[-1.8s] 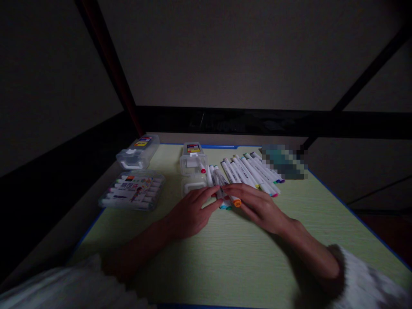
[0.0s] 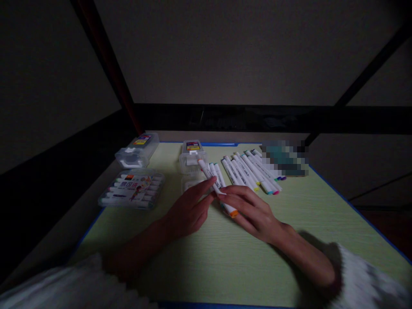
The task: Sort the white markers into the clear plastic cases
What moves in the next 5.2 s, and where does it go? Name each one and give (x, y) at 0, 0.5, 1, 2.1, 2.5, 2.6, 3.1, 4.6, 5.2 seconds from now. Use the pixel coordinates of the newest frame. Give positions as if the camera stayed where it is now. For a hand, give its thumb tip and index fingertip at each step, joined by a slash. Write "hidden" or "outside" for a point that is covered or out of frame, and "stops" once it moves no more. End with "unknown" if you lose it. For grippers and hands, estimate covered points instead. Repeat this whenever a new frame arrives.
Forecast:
white marker with orange cap: (217, 189) (213, 188) (210, 186) (207, 182) (205, 179) (205, 179) (203, 178) (201, 176) (200, 170)
left hand: (205, 205)/(218, 197) (202, 203)/(214, 196) (203, 199)/(212, 195) (201, 198)/(212, 189) (200, 197)/(210, 188) (200, 198)/(209, 187) (200, 198)/(208, 185) (201, 197)/(206, 177) (201, 198)/(207, 176)
right hand: (233, 214)/(218, 197) (229, 214)/(213, 198) (226, 212)/(212, 198) (222, 208)/(215, 195) (222, 207)/(217, 200) (221, 207)/(216, 201) (221, 209)/(213, 200) (216, 209)/(204, 193) (216, 209)/(205, 195)

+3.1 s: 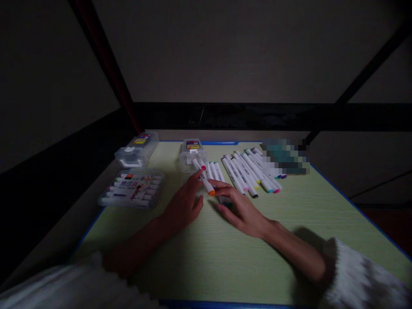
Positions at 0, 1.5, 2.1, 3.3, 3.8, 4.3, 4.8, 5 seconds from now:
white marker with orange cap: (203, 177) (200, 174) (199, 169) (197, 166) (195, 164) stops
left hand: (200, 196)/(208, 184) (200, 196)/(206, 176) (201, 197)/(206, 175) (201, 197)/(208, 178) (202, 197)/(204, 172) (202, 192)/(200, 169) stops
right hand: (220, 207)/(213, 198) (216, 208)/(204, 192) (216, 208)/(205, 194) stops

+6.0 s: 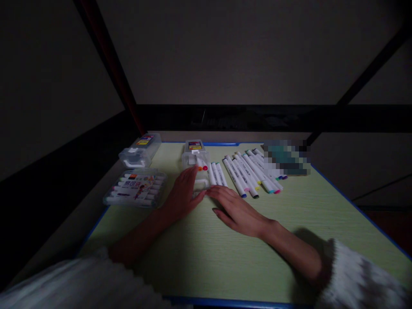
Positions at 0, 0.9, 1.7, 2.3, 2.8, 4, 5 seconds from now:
left hand: (203, 191)/(201, 167) (204, 193)/(202, 168) (191, 183)/(194, 178) (194, 187)/(193, 194) (194, 186)/(194, 194) stops
right hand: (217, 210)/(204, 196) (214, 210)/(205, 196) (254, 178)/(254, 179) (250, 178)/(253, 179) (249, 177)/(251, 179) (241, 189)/(247, 196) (246, 187)/(249, 191)

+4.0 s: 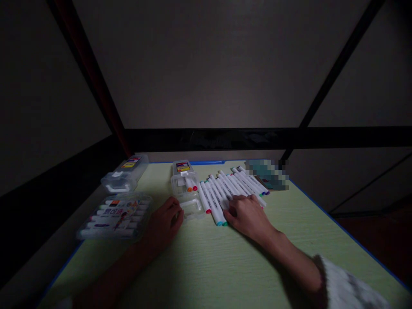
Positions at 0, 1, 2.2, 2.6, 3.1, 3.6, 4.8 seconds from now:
white marker with dark blue cap: (220, 197) (221, 193) (219, 191) (217, 192) (219, 193) (215, 207) (199, 204)
left hand: (181, 210)/(182, 217) (181, 211)/(183, 217) (181, 212)/(183, 218) (182, 211)/(183, 218) (182, 212)/(186, 216) (183, 215)/(188, 216) (187, 222)/(197, 204)
right hand: (227, 211)/(233, 217) (231, 207)/(235, 211) (226, 200)/(225, 192) (226, 202)/(219, 192) (230, 205)/(221, 195) (229, 222)/(221, 211) (212, 223)/(202, 212)

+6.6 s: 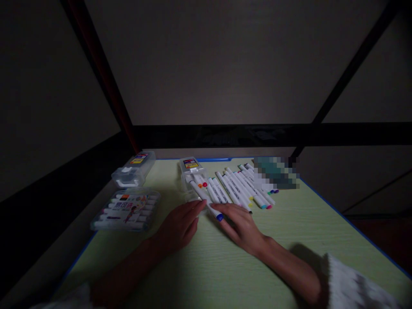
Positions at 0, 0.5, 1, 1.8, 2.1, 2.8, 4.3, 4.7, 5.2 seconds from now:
white marker with dark blue cap: (205, 200) (202, 196) (199, 194) (197, 191) (198, 191) (197, 190) stops
left hand: (195, 218)/(208, 201) (195, 215)/(203, 197) (196, 213)/(200, 193) (195, 211)/(198, 192) stops
right hand: (220, 218)/(211, 209) (218, 217)/(209, 208) (216, 219)/(202, 201) (213, 220)/(201, 200) (213, 221)/(201, 200) (212, 221)/(201, 200) (212, 223)/(203, 198) (212, 223)/(203, 198) (212, 223)/(203, 202)

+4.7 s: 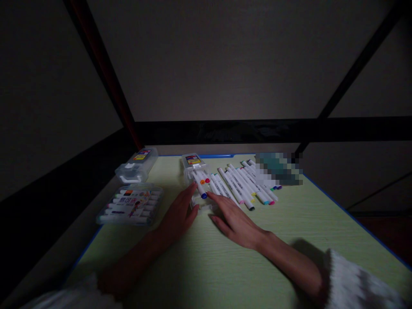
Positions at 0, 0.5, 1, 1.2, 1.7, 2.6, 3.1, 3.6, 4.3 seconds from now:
right hand: (214, 217)/(206, 193) (215, 218)/(205, 197) (214, 219)/(205, 198) (214, 219)/(205, 197) (214, 219)/(204, 199) (214, 220)/(203, 202) (213, 221)/(202, 206) stops

